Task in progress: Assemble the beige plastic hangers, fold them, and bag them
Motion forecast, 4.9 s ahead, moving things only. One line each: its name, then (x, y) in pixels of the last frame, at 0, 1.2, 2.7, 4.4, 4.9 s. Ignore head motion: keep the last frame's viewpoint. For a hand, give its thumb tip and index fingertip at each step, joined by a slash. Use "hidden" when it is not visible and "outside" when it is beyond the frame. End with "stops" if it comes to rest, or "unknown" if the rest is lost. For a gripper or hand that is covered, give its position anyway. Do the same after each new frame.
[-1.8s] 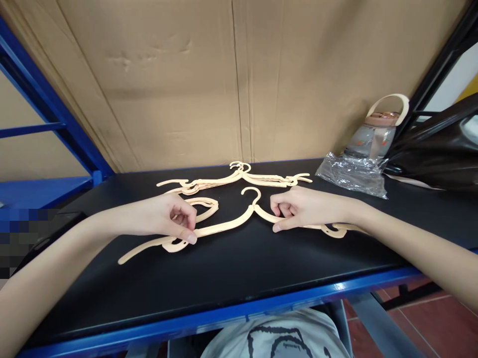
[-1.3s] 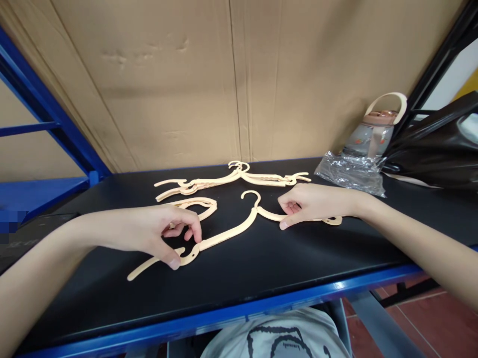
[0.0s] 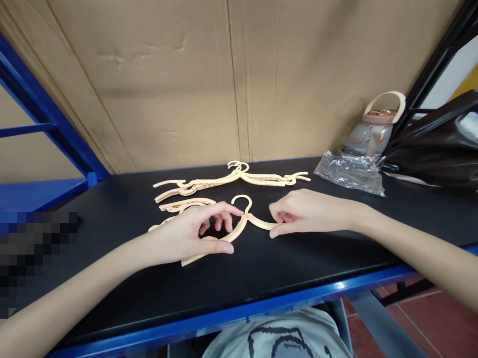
beige plastic folding hanger: (246, 217) (247, 236) (234, 235) (186, 208) (187, 208)
left hand: (235, 248)/(242, 217) (212, 247)/(234, 239) (226, 252)/(240, 204) (187, 220)/(196, 191) (189, 219)/(195, 190)
right hand: (270, 237)/(287, 228) (287, 243)/(283, 242) (262, 248)/(241, 199) (265, 244)/(248, 217) (264, 244)/(248, 219)

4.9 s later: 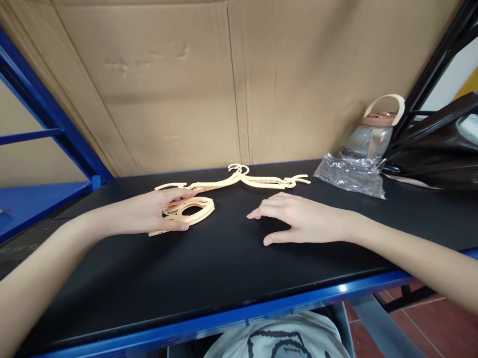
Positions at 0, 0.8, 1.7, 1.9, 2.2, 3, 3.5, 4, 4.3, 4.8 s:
beige plastic folding hanger: (188, 211) (175, 211) stops
beige plastic folding hanger: (240, 175) (240, 175) (265, 176) (268, 189) (271, 200) (261, 218) (256, 221) (252, 216) stops
left hand: (190, 222)/(197, 192) (191, 190)/(186, 177) (208, 216)/(206, 208) (217, 238)/(215, 227) (223, 259)/(224, 242) (232, 248)/(245, 236) (240, 248)/(235, 245) (237, 240)/(227, 242) (237, 246)/(226, 245) (238, 245)/(225, 246)
right hand: (264, 247)/(248, 221) (274, 187)/(276, 188) (276, 188)/(278, 184) (276, 196)/(285, 197) (275, 203)/(287, 204) (264, 224)/(291, 221) (260, 226)/(272, 224) (284, 212)/(291, 195) (284, 201)/(306, 189) (277, 205)/(282, 202)

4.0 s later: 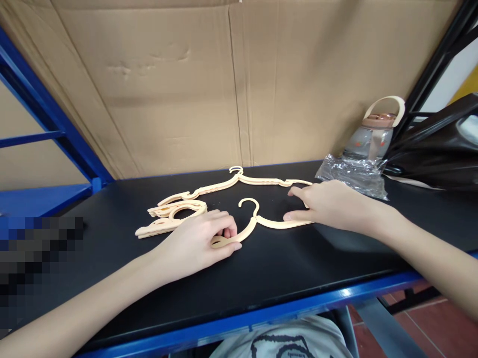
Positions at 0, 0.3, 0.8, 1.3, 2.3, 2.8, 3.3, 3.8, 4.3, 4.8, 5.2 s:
beige plastic folding hanger: (255, 219) (255, 220) (254, 220) (257, 222) (257, 243) (254, 244) (251, 244) (239, 230) (179, 206) (177, 210) (177, 210)
left hand: (239, 243)/(229, 245) (240, 249)/(228, 248) (241, 248)/(228, 249) (238, 249)/(231, 247) (243, 260)/(253, 215) (242, 260)/(254, 225) (252, 271)/(247, 221) (235, 257)/(237, 217) (180, 211)/(179, 200) (173, 215)/(174, 202) (178, 222)/(179, 202)
right hand: (286, 214)/(293, 197) (287, 203)/(309, 190) (280, 207)/(284, 203) (288, 247)/(281, 230) (272, 223)/(266, 229) (268, 276)/(246, 253) (271, 274)/(246, 227) (263, 267)/(244, 214) (269, 230)/(259, 216) (269, 233)/(261, 222) (270, 232)/(262, 223)

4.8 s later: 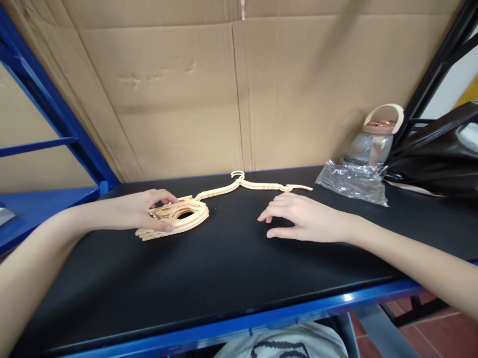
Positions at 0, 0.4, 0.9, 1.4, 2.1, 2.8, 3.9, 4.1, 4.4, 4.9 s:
left hand: (176, 218)/(177, 205) (180, 225)/(182, 205) (178, 228)/(188, 202) (185, 230)/(194, 199) (199, 227)/(204, 205) (200, 227)/(204, 207) (198, 228)/(203, 206) stops

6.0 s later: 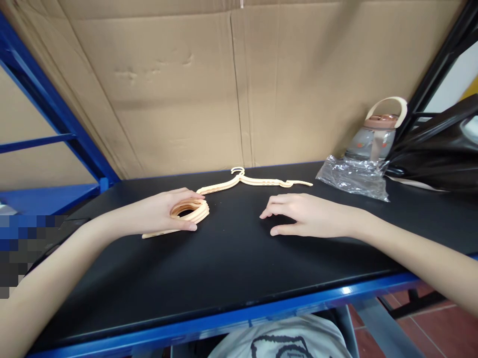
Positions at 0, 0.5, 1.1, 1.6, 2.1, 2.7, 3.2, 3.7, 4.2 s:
beige plastic folding hanger: (241, 177) (241, 177) (241, 177) (241, 177) (241, 177) (239, 164) (267, 152) (258, 198) (267, 208)
left hand: (198, 226)/(204, 202) (199, 225)/(205, 205) (198, 225)/(206, 204) (198, 226)/(206, 202) (177, 194)/(177, 189) (181, 188)/(177, 189) (193, 196)/(192, 197) (204, 242)/(201, 237) (225, 293)/(230, 289)
right hand: (272, 234)/(262, 223) (272, 233)/(262, 223) (273, 234)/(261, 222) (272, 232)/(261, 223) (287, 182)/(287, 182) (286, 180)/(291, 181) (288, 171)/(306, 177) (276, 205)/(289, 211) (278, 210)/(297, 208)

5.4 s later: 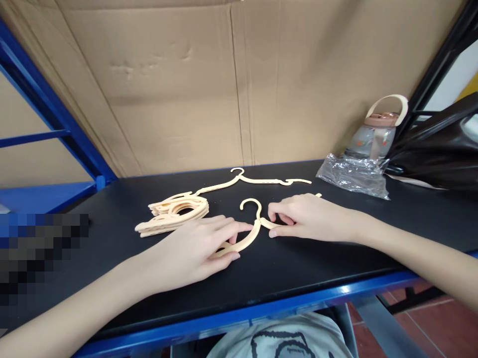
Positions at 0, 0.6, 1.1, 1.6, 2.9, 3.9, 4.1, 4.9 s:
beige plastic folding hanger: (258, 222) (250, 218) (258, 224) (266, 232) (243, 237) (245, 249) (242, 248) (176, 194)
left hand: (233, 252)/(252, 233) (222, 247)/(232, 247) (224, 249)/(240, 249) (230, 243)/(245, 244) (239, 250)/(243, 223) (235, 277)/(245, 235) (234, 271)/(243, 231) (176, 204)/(174, 185)
right hand: (270, 233)/(284, 228) (277, 227)/(298, 218) (287, 227)/(286, 234) (284, 218)/(284, 225) (263, 260)/(248, 236) (264, 266)/(237, 233) (263, 251)/(243, 218) (266, 233)/(253, 216)

